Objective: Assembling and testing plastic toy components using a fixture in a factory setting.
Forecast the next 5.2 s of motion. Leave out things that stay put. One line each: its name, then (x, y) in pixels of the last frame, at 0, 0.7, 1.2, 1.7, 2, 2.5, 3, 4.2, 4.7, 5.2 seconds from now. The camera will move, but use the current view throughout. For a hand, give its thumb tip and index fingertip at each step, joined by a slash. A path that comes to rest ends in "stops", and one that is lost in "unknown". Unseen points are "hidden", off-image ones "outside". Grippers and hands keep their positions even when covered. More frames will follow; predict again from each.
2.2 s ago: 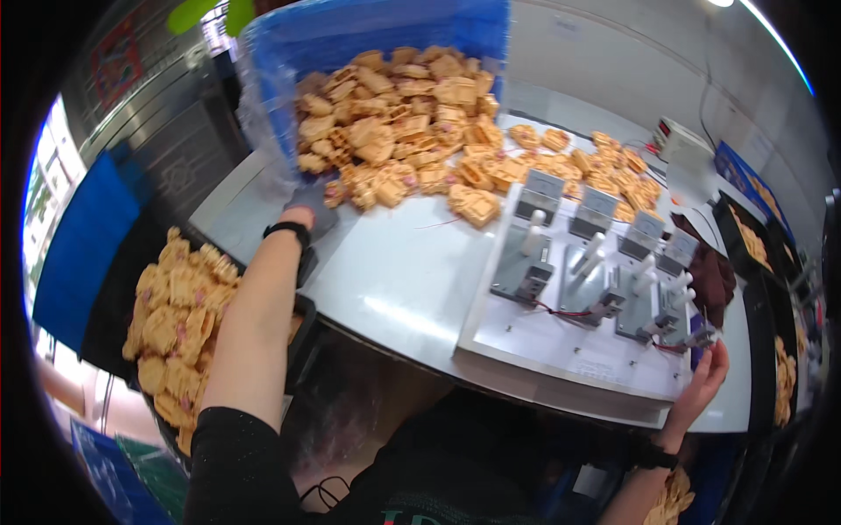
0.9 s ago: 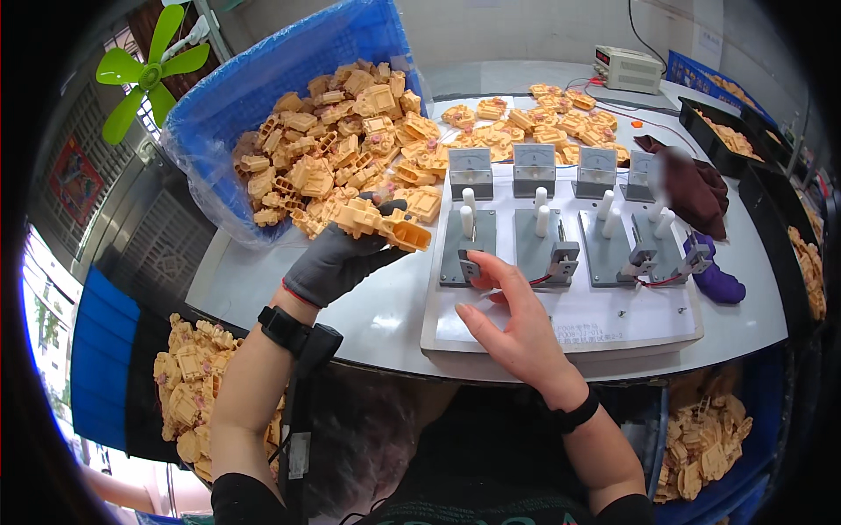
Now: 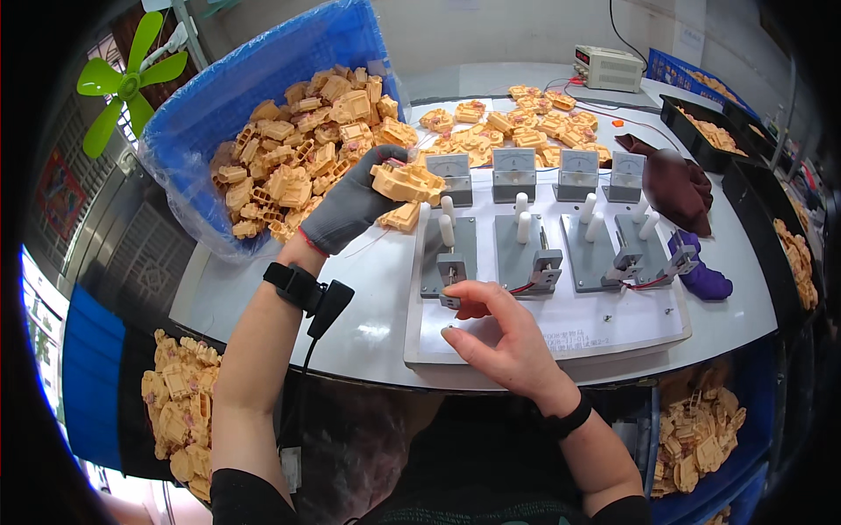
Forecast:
tan plastic toy gearbox: (409, 181) (419, 181) (422, 186) (423, 183) (428, 184) (432, 185) (436, 194) (444, 227) stops
tan plastic toy gearbox: (399, 217) (399, 217) (399, 217) (399, 217) (399, 217) (399, 217) (399, 217) (403, 213) (401, 243) (347, 225)
left hand: (409, 197)/(409, 159) (417, 172)/(424, 163) (421, 130)/(437, 161) (412, 116)/(437, 156) (418, 114)/(438, 148) (449, 129)/(454, 155) (448, 175)/(458, 165) (408, 233)/(403, 205) (398, 266)/(391, 233) (339, 217)/(362, 216)

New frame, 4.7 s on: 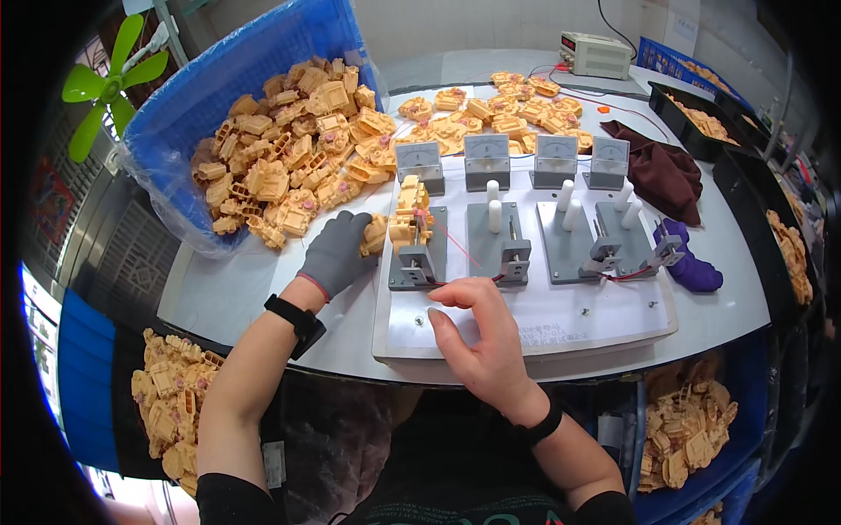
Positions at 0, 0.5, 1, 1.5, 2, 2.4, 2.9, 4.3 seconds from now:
tan plastic toy gearbox: (374, 235) (313, 220) (425, 169) (459, 157) (494, 187) (490, 213) stops
tan plastic toy gearbox: hidden hidden hidden hidden hidden hidden (345, 188) (476, 147)
left hand: (372, 259)/(364, 225) (303, 212)/(330, 209) (379, 134)/(413, 148) (449, 115)/(463, 141) (524, 209)/(497, 173) (390, 151)/(379, 125) (353, 214)/(341, 184) (465, 179)/(466, 118)
right hand: (435, 319)/(439, 297) (511, 293)/(531, 259) (501, 295)/(518, 254) (498, 299)/(509, 274) (496, 305)/(507, 279) (520, 296)/(549, 256) (532, 312)/(556, 268) (584, 280)/(596, 251)

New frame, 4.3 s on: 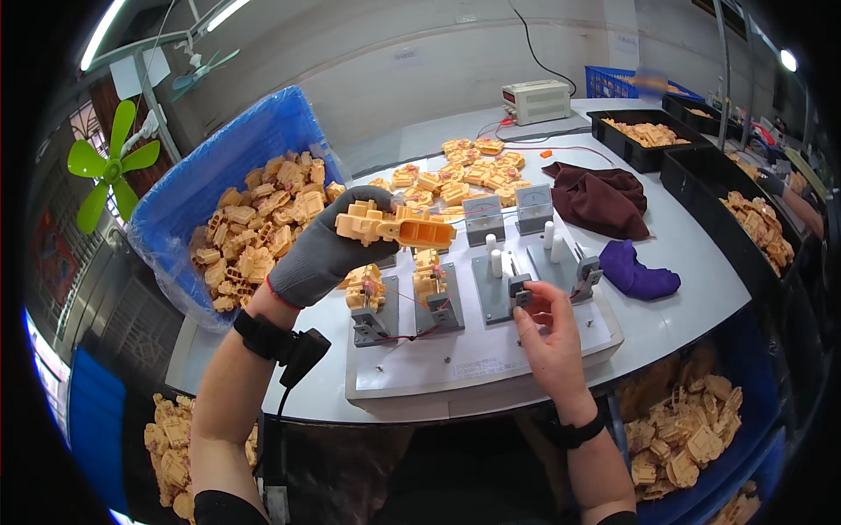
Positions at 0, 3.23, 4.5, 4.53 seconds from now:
tan plastic toy gearbox: (393, 228) (510, 262) stops
left hand: (393, 252)/(389, 206) (253, 329)/(251, 316) (467, 421)/(460, 368) (462, 418)/(457, 367)
right hand: (519, 316)/(527, 289) (509, 315)/(526, 294) (503, 404)/(503, 375) (499, 404)/(499, 374)

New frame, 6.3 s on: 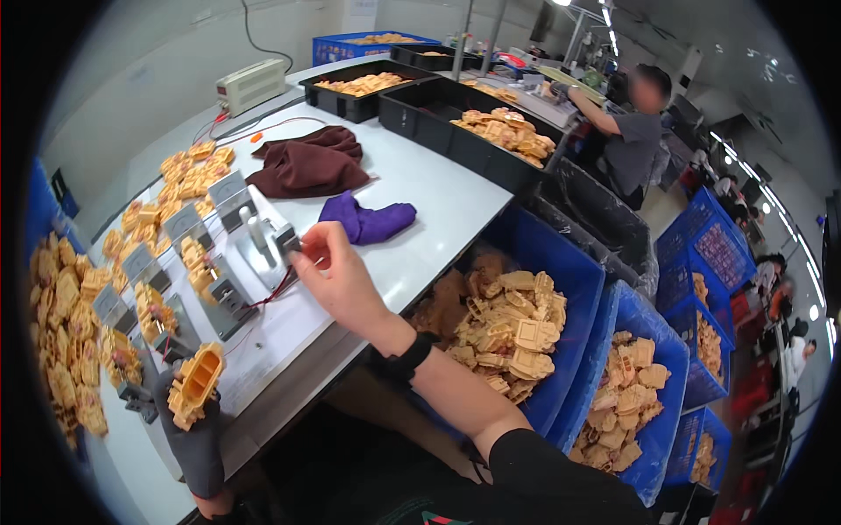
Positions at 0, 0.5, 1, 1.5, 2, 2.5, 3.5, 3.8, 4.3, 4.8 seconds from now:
tan plastic toy gearbox: (196, 386) (179, 350) (239, 203) (247, 214) (256, 226) stops
left hand: (205, 395)/(174, 372) (182, 372)/(146, 324) (216, 209)/(235, 186) (246, 235)/(268, 216) (255, 418)/(255, 391) (266, 394)/(262, 391) (264, 391)/(269, 391) (253, 392)/(260, 392) (251, 389)/(257, 390) (250, 389)/(254, 388)
right hand: (297, 256)/(308, 238) (274, 266)/(280, 249) (293, 264)/(303, 258) (281, 264)/(291, 250) (295, 246)/(307, 221) (317, 244)/(317, 270) (326, 235)/(329, 266) (320, 241)/(319, 249) (327, 248)/(320, 234) (277, 314)/(264, 311)

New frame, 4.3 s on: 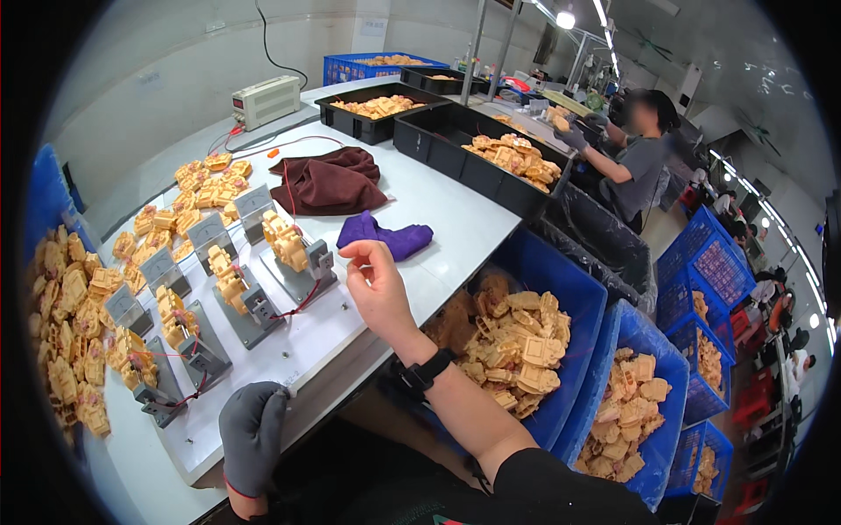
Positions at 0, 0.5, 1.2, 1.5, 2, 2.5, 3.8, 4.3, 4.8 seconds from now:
left hand: (275, 398)/(280, 400) (272, 399)/(275, 398) (195, 481)/(187, 476) (202, 459)/(187, 444) (201, 448)/(194, 440) (184, 439)/(178, 439) (180, 450)/(174, 442) stops
right hand: (351, 265)/(345, 252) (306, 327)/(296, 323) (391, 281)/(385, 273) (366, 300)/(363, 293) (361, 309)/(356, 302) (347, 307)/(344, 301) (353, 308)/(349, 302) unknown

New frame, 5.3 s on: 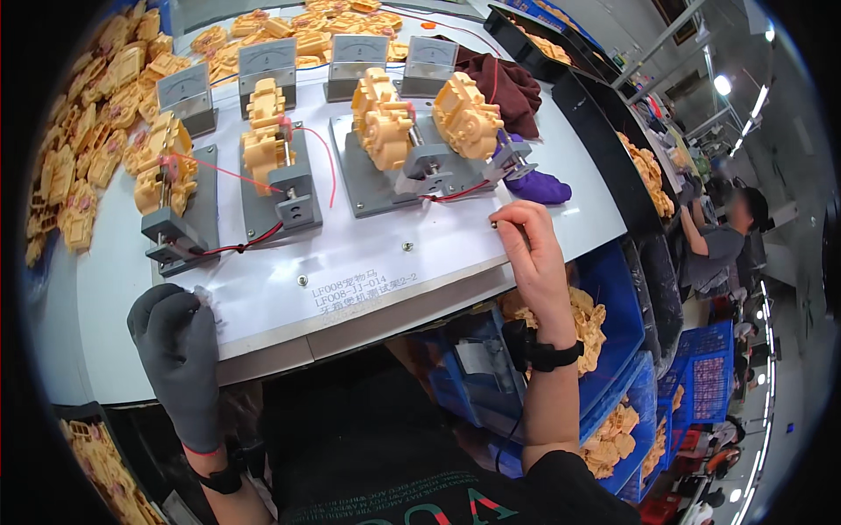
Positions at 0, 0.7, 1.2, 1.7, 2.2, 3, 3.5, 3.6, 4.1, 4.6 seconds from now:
left hand: (198, 319)/(188, 306) (211, 316)/(201, 303) (217, 316)/(206, 307) (194, 313)/(188, 304) (189, 308)/(183, 296) (191, 312)/(184, 297) (216, 314)/(205, 306) (219, 313)/(208, 303) (218, 313)/(207, 308) (193, 316)/(183, 298)
right hand: (502, 228)/(498, 222) (503, 228)/(505, 218) (433, 252)/(433, 244) (410, 253)/(412, 246) (406, 251)/(410, 245) (407, 251)/(412, 244) (426, 245)/(431, 239) (421, 251)/(425, 235) (325, 280)/(326, 270) (655, 508)/outside

